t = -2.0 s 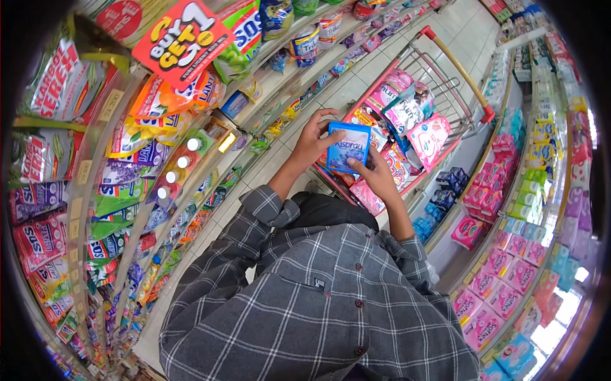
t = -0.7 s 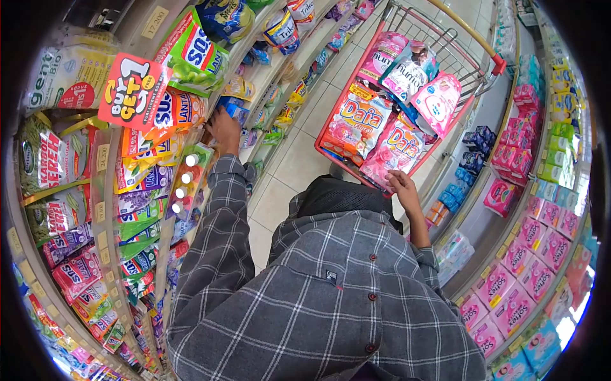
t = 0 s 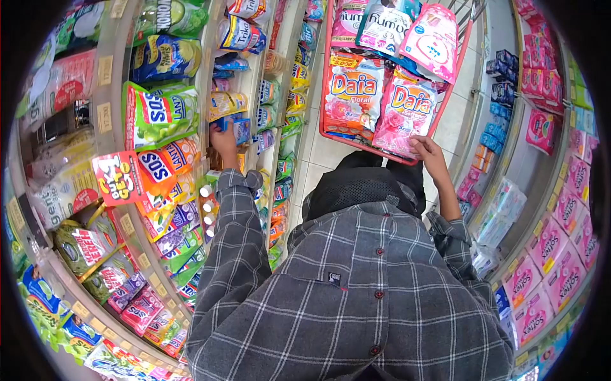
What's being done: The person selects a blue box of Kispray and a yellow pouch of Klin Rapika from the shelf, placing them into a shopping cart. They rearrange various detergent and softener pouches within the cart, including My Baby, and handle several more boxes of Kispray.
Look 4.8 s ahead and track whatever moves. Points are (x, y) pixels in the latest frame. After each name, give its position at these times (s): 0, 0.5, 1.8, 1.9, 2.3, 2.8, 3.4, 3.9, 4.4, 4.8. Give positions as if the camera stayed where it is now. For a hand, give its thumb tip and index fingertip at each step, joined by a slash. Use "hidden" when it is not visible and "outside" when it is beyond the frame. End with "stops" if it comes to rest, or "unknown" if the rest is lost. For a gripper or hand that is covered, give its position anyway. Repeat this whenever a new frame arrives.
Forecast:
yellow Rapika pouch: (227, 104) (230, 101) (245, 94) (245, 96) (324, 100) (334, 146) (335, 148) (347, 141) (356, 135) (377, 150)
left hand: (229, 121)/(217, 123) (233, 103)/(233, 106) (238, 102)/(232, 102) (233, 106)/(226, 107) (279, 89)/(280, 78) (307, 129)/(327, 120) (301, 135)/(319, 124) (313, 124)/(329, 115) (331, 120)/(342, 110) (345, 155)/(345, 151)
right hand: (414, 142)/(411, 138) (425, 131)/(420, 129) (430, 133)/(424, 133) (427, 134)/(421, 135) (354, 150)/(344, 114) (342, 179)/(336, 160) (342, 175)/(339, 158) (358, 166)/(357, 149) (362, 154)/(365, 142) (394, 156)/(401, 142)

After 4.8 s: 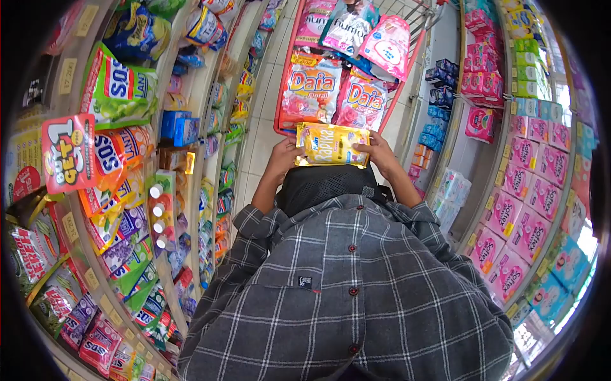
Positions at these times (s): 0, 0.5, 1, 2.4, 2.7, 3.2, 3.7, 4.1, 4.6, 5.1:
yellow Rapika pouch: (332, 145) (341, 146) (344, 125) (334, 125) (336, 126) (342, 132) stops
yellow Rapika pouch: (176, 101) (176, 101) (176, 101) (176, 101) (176, 101) (176, 99) (176, 98) (178, 98) (208, 85) (339, 87)
left hand: (305, 148)/(303, 144) (315, 146)/(314, 143) (339, 133)/(344, 109) (318, 132)/(317, 104) (286, 125)/(274, 103) (186, 92)/(168, 91) (183, 95)/(167, 93) (194, 99)/(176, 100) (217, 89)/(207, 85) (323, 116)/(321, 97)
right hand: (354, 145)/(358, 134) (364, 154)/(368, 142) (348, 138)/(357, 114) (341, 143)/(347, 118) (342, 142)/(348, 117) (389, 151)/(400, 139) (388, 151)/(397, 142) (381, 132)/(388, 126) (389, 132)/(396, 127) (346, 135)/(365, 99)

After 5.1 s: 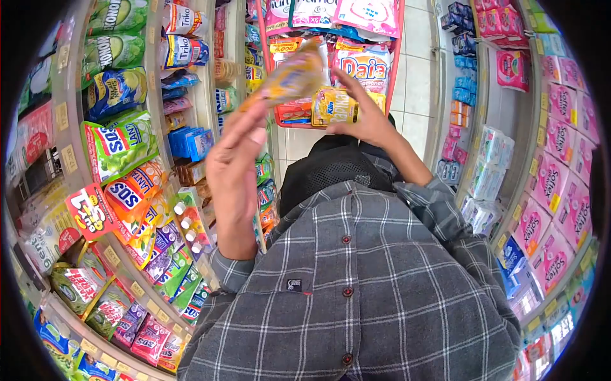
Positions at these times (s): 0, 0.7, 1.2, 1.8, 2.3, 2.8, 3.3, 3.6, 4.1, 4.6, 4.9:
yellow Rapika pouch: (289, 79) (337, 86) (350, 78) (346, 79) (345, 78) (346, 78) (350, 82) stops
blue and gold Rapika pouch: hidden hidden hidden (179, 83) (179, 83) (179, 83) (179, 84) (193, 78) (266, 54) (353, 51) (345, 49)
left hand: (256, 130)/(258, 105) (321, 60)/(327, 48) (320, 80)/(310, 67) (345, 74)/(346, 55) (336, 77)/(329, 53) (221, 93)/(199, 103) (175, 82)/(184, 84) (195, 82)/(189, 80) (246, 66)/(259, 56) (317, 59)/(313, 58) (330, 52)/(328, 33)
right hand: (327, 123)/(341, 75) (340, 93)/(342, 82) (356, 98)/(356, 99) (350, 70)/(356, 50) (349, 72)/(360, 50) (364, 109)/(364, 75) (433, 120)/(449, 107) (425, 120)/(436, 106) (372, 68)/(367, 65) (379, 64)/(392, 51) (356, 56)/(362, 35)

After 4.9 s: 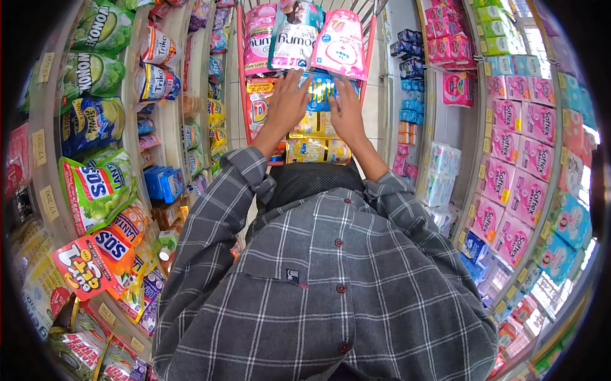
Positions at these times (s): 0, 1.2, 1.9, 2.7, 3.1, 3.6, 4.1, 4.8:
blue and pink Rapika pouch: (146, 127) (146, 127) (144, 123) (177, 123) (278, 124) (324, 147) (327, 144) (330, 103)
left hand: (309, 96)/(309, 77) (208, 143)/(196, 133) (142, 114)/(134, 120) (184, 131)/(180, 126) (263, 148)/(271, 130) (292, 138)/(292, 133) (346, 123)/(354, 114) (300, 97)/(290, 86)
right hand: (332, 100)/(338, 81) (373, 181)/(375, 176) (363, 207)/(360, 201) (359, 178)/(362, 182) (321, 122)/(298, 125) (345, 147)/(349, 135) (306, 145)/(308, 126) (337, 129)/(337, 133)

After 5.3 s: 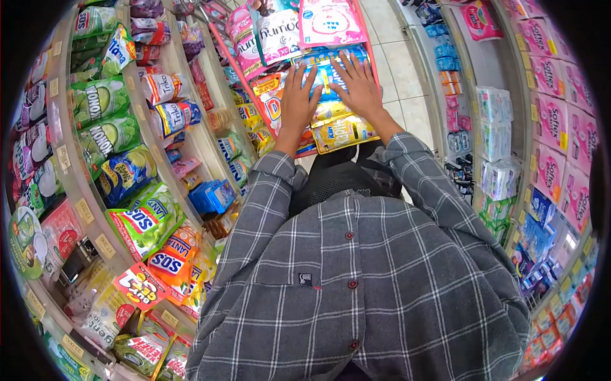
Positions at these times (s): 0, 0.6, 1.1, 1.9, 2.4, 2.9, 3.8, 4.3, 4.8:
pink Rapika pouch: (186, 166) (186, 166) (187, 167) (212, 145) (321, 114) (338, 122) stops
left hand: (322, 86)/(316, 67) (318, 92)/(303, 69) (187, 166)/(189, 174) (200, 159)/(212, 161) (294, 123)/(305, 134) (316, 131)/(307, 119) (319, 122)/(296, 93) (315, 137)/(302, 124) (307, 130)/(300, 127)
right hand: (331, 86)/(334, 60) (331, 85)/(335, 59) (389, 104)/(399, 87) (393, 115)/(394, 104) (354, 114)/(348, 102) (358, 112)/(378, 89) (350, 123)/(373, 90) (369, 114)/(376, 108) (369, 112)/(380, 103)

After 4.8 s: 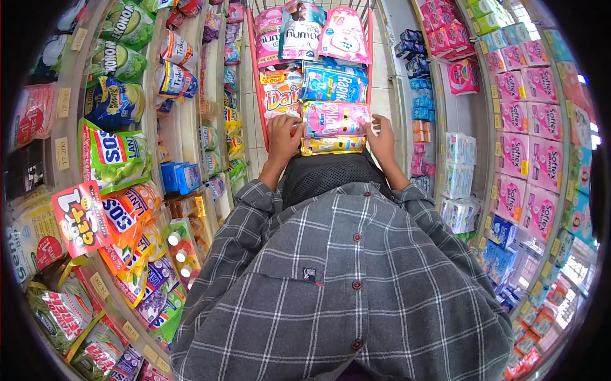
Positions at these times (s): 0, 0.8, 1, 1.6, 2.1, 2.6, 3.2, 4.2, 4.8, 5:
blue and pink Rapika pouch: (335, 86) (335, 86) (335, 86) (335, 86) (322, 84) (330, 86) (281, 76) (296, 78) stops
pink Rapika pouch: (336, 120) (321, 121) (324, 122) (290, 114) (279, 102) (287, 109) (287, 114) (288, 121) stops
left hand: (305, 125)/(298, 121) (287, 141)/(283, 141) (301, 138)/(297, 136) (284, 132)/(291, 129) (279, 112)/(257, 93) (291, 118)/(271, 96) (291, 120)/(272, 97) (285, 130)/(268, 110) (257, 104)/(263, 114) (255, 99)/(264, 111)
right hand: (363, 123)/(373, 119) (329, 140)/(331, 100) (342, 136)/(338, 102) (297, 122)/(304, 106) (327, 107)/(328, 67) (330, 99)/(339, 84) (284, 68)/(278, 48) (316, 82)/(326, 63) (374, 96)/(373, 101) (373, 96)/(369, 102)

